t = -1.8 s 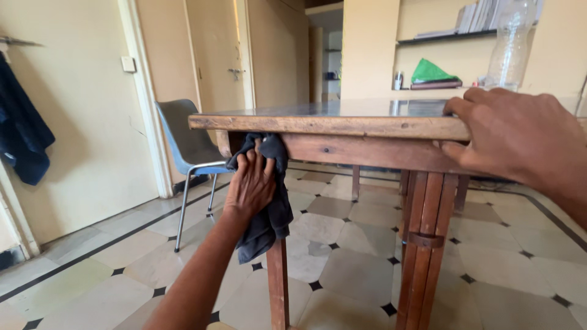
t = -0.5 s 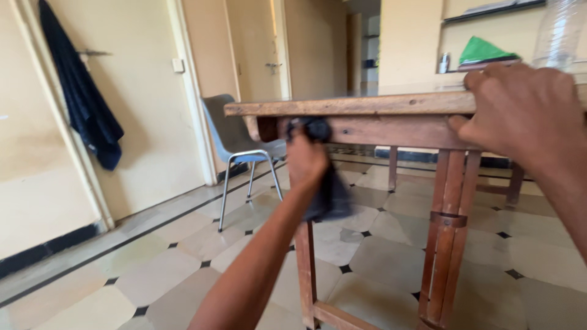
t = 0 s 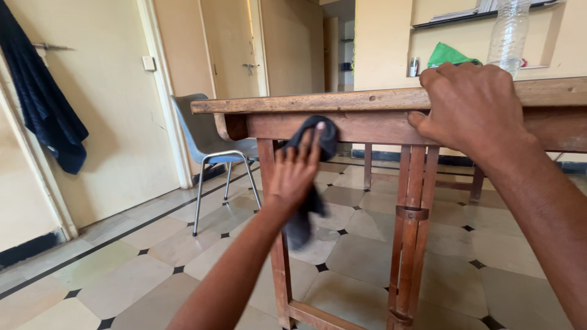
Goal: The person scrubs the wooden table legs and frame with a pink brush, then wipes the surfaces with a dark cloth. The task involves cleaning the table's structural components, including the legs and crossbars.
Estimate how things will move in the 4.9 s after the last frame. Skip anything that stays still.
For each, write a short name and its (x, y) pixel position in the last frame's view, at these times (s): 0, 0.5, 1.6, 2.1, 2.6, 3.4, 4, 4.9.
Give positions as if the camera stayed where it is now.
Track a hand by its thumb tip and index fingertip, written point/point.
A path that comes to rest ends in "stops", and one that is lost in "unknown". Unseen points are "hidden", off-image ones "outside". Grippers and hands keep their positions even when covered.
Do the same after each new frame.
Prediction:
dark grey cloth: (306, 179) (274, 197) (276, 188) (276, 194) (275, 192) (272, 221) (277, 216) (283, 206)
left hand: (311, 167)/(313, 130) (277, 166)/(254, 140) (280, 154)/(249, 145) (283, 157)/(252, 147) (284, 162)/(254, 146) (287, 182)/(258, 172) (275, 176)/(258, 173) (280, 177)/(284, 149)
right hand: (413, 121)/(438, 87) (407, 123)/(438, 86) (413, 116)/(448, 83) (372, 191)/(335, 171) (377, 157)/(334, 138) (374, 157)/(339, 132) stops

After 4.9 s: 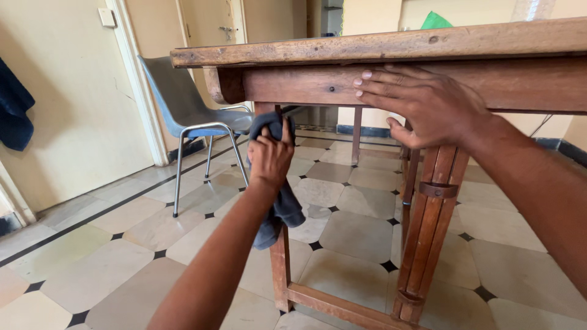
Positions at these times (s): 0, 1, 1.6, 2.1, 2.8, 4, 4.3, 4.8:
dark grey cloth: (279, 183) (276, 194) (278, 211) (263, 216) (282, 236) (277, 260) (278, 275) (280, 284)
left hand: (275, 149)/(281, 116) (278, 190)/(291, 159) (283, 206)/(293, 177) (288, 227)/(262, 188) (273, 220)/(252, 201) (271, 255)/(269, 244) (275, 272)/(270, 259) (277, 283)/(270, 267)
right hand: (394, 124)/(359, 93) (387, 134)/(360, 104) (330, 240)/(314, 215) (274, 226)/(282, 202) (297, 190)/(296, 187) (269, 254)/(295, 231) (270, 271)/(297, 247) (278, 280)/(298, 253)

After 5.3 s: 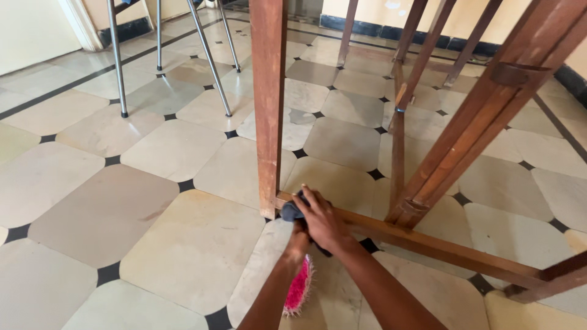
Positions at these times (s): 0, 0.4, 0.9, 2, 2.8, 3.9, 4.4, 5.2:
dark grey cloth: (297, 215) (351, 237) (348, 231) (380, 230) (477, 263) (478, 262) (497, 273) (429, 257)
left hand: (307, 224)/(310, 214) (340, 248)/(345, 223) (277, 228)/(275, 194) (309, 229)/(313, 198) (332, 244)/(324, 205) (334, 245)/(360, 215) stops
right hand: (316, 216)/(299, 193) (354, 236)/(358, 207) (332, 224)/(345, 205) (360, 236)/(345, 210) (417, 250)/(428, 224) (445, 256)/(453, 232) (450, 255)/(462, 238) (412, 248)/(409, 233)

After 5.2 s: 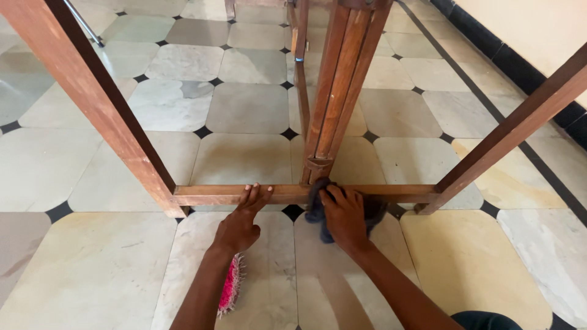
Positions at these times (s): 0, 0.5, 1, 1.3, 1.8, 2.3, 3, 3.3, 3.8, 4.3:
dark grey cloth: (341, 211) (302, 215) (375, 209) (370, 213) (306, 216) (304, 217) (383, 213) (380, 212) (362, 210) (415, 219)
left hand: (248, 228)/(271, 187) (245, 228)/(269, 186) (246, 228)/(268, 186) (247, 227)/(270, 185) (250, 227)/(268, 185) (245, 225)/(268, 186) (270, 225)/(288, 185) (268, 226)/(288, 186) (268, 225)/(290, 186) (317, 219)/(319, 200)
right hand: (325, 206)/(319, 192) (311, 211)/(299, 191) (382, 212)/(377, 186) (358, 214)/(354, 188) (290, 212)/(286, 197) (316, 214)/(301, 194) (404, 215)/(400, 186) (394, 207)/(394, 184) (368, 207)/(365, 183) (433, 211)/(448, 206)

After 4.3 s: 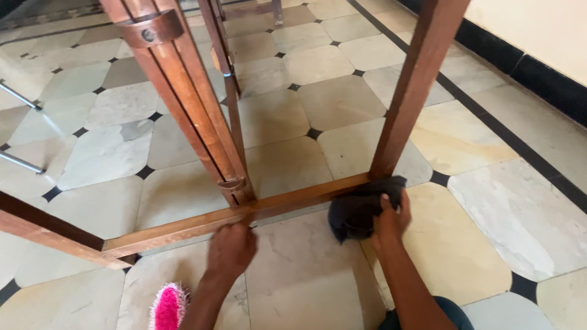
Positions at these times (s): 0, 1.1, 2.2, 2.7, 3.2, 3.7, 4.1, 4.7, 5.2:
dark grey cloth: (363, 209) (339, 218) (324, 224) (342, 212) (345, 211) (342, 211) (337, 213) (334, 214) (331, 213)
left hand: (251, 237)/(254, 215) (301, 221)/(307, 179) (303, 221)/(308, 178) (300, 220)/(307, 177) (298, 220)/(308, 178) (300, 222)/(307, 179) (300, 222)/(308, 179) (299, 223)/(309, 181) (203, 258)/(215, 210)
right hand: (378, 197)/(393, 188) (352, 202)/(366, 193) (330, 216)/(352, 190) (348, 204)/(349, 169) (354, 204)/(354, 170) (355, 204)/(355, 168) (342, 211)/(334, 176) (342, 197)/(342, 173) (326, 205)/(316, 179)

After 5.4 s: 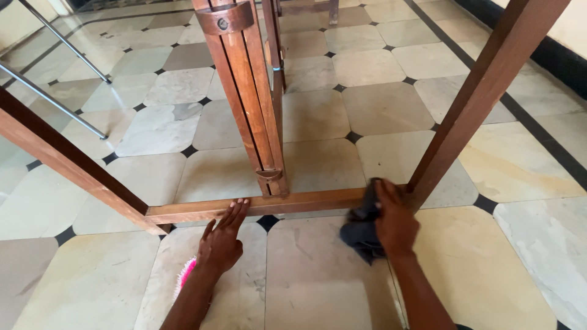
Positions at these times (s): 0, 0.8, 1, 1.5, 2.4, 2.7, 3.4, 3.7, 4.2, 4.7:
dark grey cloth: (366, 225) (297, 238) (343, 230) (274, 238) (205, 246) (172, 258) (183, 254) (203, 255) (117, 241) (101, 230)
left hand: (229, 244)/(246, 200) (238, 255)/(234, 211) (189, 247)/(182, 209) (177, 243)/(167, 208) (152, 230)/(173, 223) (117, 240)/(125, 249) (162, 225)/(138, 228) (208, 225)/(187, 221) (116, 225)/(77, 232) (125, 220)/(77, 216)
right hand: (382, 211)/(376, 181) (316, 211)/(311, 194) (358, 214)/(352, 189) (266, 221)/(257, 203) (167, 205)/(171, 177) (205, 207)/(210, 197) (204, 206)/(212, 200) (207, 198)/(212, 191) (200, 208)/(207, 197) (183, 225)/(187, 198)

